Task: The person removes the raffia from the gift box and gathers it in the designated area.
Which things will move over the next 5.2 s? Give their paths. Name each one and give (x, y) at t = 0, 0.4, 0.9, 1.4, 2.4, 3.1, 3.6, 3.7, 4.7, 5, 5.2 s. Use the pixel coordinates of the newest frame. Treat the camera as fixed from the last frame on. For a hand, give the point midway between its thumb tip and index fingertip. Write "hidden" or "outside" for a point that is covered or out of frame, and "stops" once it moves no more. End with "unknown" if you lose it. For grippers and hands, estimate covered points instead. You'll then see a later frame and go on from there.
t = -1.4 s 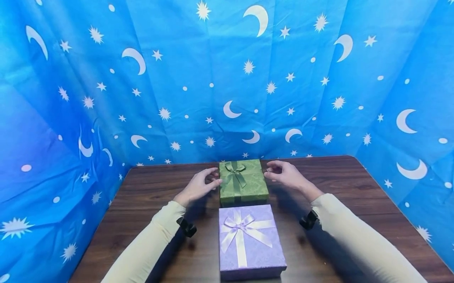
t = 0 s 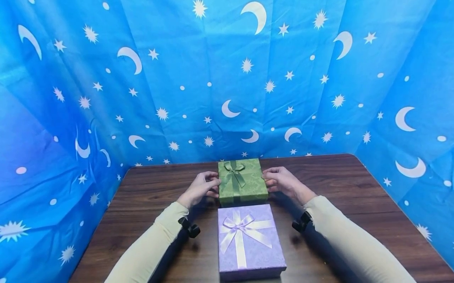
green gift box lid with bow: (243, 178) (242, 179) (242, 178) (242, 178) (242, 173) (243, 168) (241, 164) (242, 164) (239, 159) stops
left hand: (223, 178) (224, 178) (223, 177) (223, 176) (223, 172) (222, 168) (221, 164) (221, 164) (217, 160) (216, 163) (215, 166)
right hand: (265, 175) (264, 175) (265, 175) (265, 174) (266, 169) (267, 165) (267, 159) (267, 158) (268, 155) (267, 157) (268, 160)

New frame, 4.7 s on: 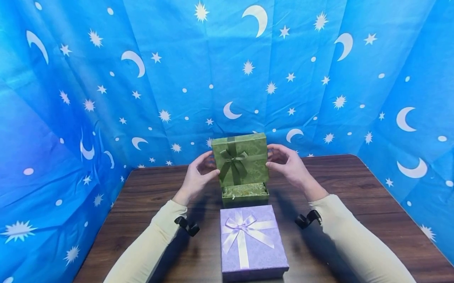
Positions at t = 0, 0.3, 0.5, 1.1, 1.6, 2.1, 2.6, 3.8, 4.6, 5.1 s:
green gift box lid with bow: (241, 160) (240, 160) (240, 161) (241, 167) (242, 173) (245, 176) (245, 177) stops
left hand: (219, 161) (218, 164) (217, 167) (217, 172) (219, 176) (221, 179) stops
right hand: (269, 156) (269, 158) (269, 161) (271, 165) (271, 171) (273, 174) (275, 176) (277, 160) (272, 168) (272, 170)

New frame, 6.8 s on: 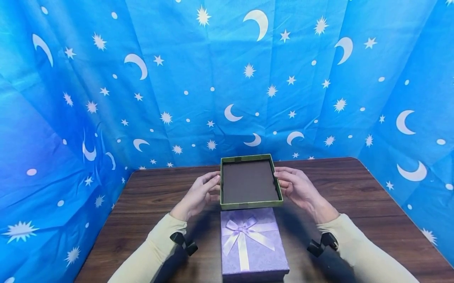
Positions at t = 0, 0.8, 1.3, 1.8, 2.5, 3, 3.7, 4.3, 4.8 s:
green gift box lid with bow: (250, 182) (247, 183) (244, 183) (237, 181) (227, 179) (220, 177) (209, 176) (203, 175) (197, 176)
left hand: (224, 175) (226, 178) (221, 177) (215, 176) (207, 174) (200, 173) (190, 171) (185, 170) (180, 171)
right hand: (275, 172) (273, 172) (269, 173) (262, 172) (253, 170) (245, 168) (234, 168) (228, 167) (221, 168)

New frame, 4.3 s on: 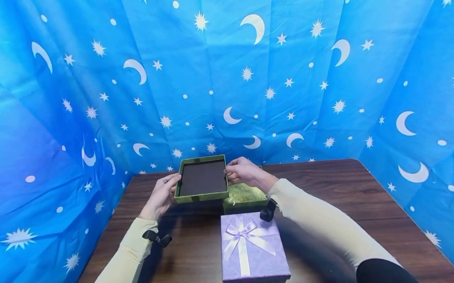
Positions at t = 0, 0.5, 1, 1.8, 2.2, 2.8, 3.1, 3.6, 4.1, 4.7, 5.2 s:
green gift box lid with bow: (202, 178) (197, 179) (192, 181) (186, 187) (186, 189) (185, 193) (185, 195) (186, 197) (185, 199) (181, 200) (176, 203)
left hand: (185, 174) (179, 175) (176, 177) (170, 183) (170, 184) (168, 189) (170, 191) (171, 192) (172, 194) (167, 195) (163, 198)
right hand: (227, 170) (220, 172) (217, 173) (211, 181) (211, 184) (212, 187) (212, 187) (211, 189) (209, 192) (205, 194) (201, 195)

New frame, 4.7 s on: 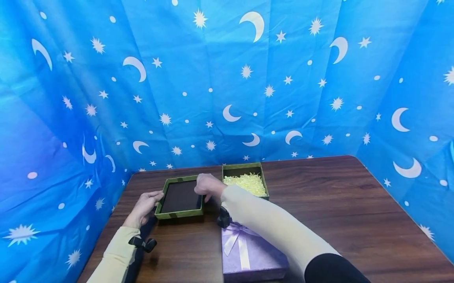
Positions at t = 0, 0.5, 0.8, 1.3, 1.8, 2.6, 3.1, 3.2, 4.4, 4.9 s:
left hand: (167, 192) (163, 195) (163, 196) (164, 199) (165, 200) (165, 200) (165, 199) (165, 199) (181, 185) (196, 180)
right hand: (205, 191) (201, 192) (200, 193) (201, 195) (202, 195) (203, 198) (201, 189) (200, 188) (218, 175) (228, 178)

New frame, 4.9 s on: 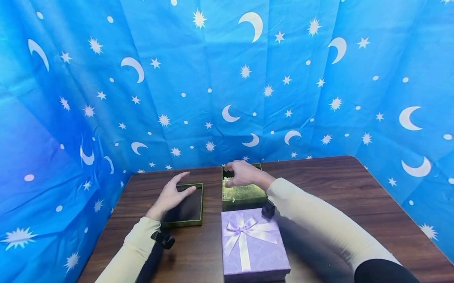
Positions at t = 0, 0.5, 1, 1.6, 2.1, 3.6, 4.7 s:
left hand: (196, 180) (207, 178) (218, 180) (224, 182) (228, 184) stops
right hand: (228, 177) (232, 179) (236, 182) (235, 186) (236, 187) (241, 192) (244, 192)

